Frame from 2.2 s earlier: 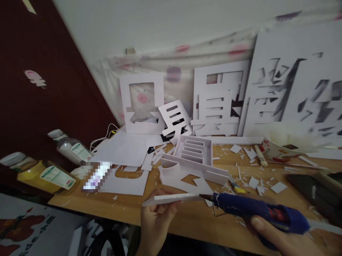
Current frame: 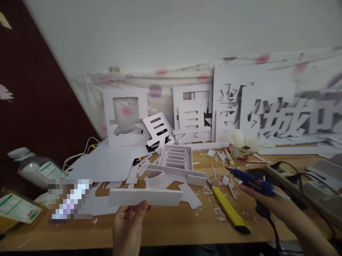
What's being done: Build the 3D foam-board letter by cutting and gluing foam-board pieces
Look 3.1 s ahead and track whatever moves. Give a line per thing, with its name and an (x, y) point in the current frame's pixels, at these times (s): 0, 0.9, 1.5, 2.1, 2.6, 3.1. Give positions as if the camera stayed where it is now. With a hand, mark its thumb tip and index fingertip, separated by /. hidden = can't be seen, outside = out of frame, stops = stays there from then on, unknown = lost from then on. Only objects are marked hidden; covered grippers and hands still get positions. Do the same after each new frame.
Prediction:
blue hot glue gun: (254, 183) (244, 183) stops
long white foam-board strip: (145, 197) (178, 175) (173, 184) (163, 194) stops
left hand: (145, 200)/(137, 196) (168, 174)/(172, 177) (169, 181)/(173, 181) (135, 184)/(144, 178) (139, 182)/(147, 177) (146, 181)/(150, 175)

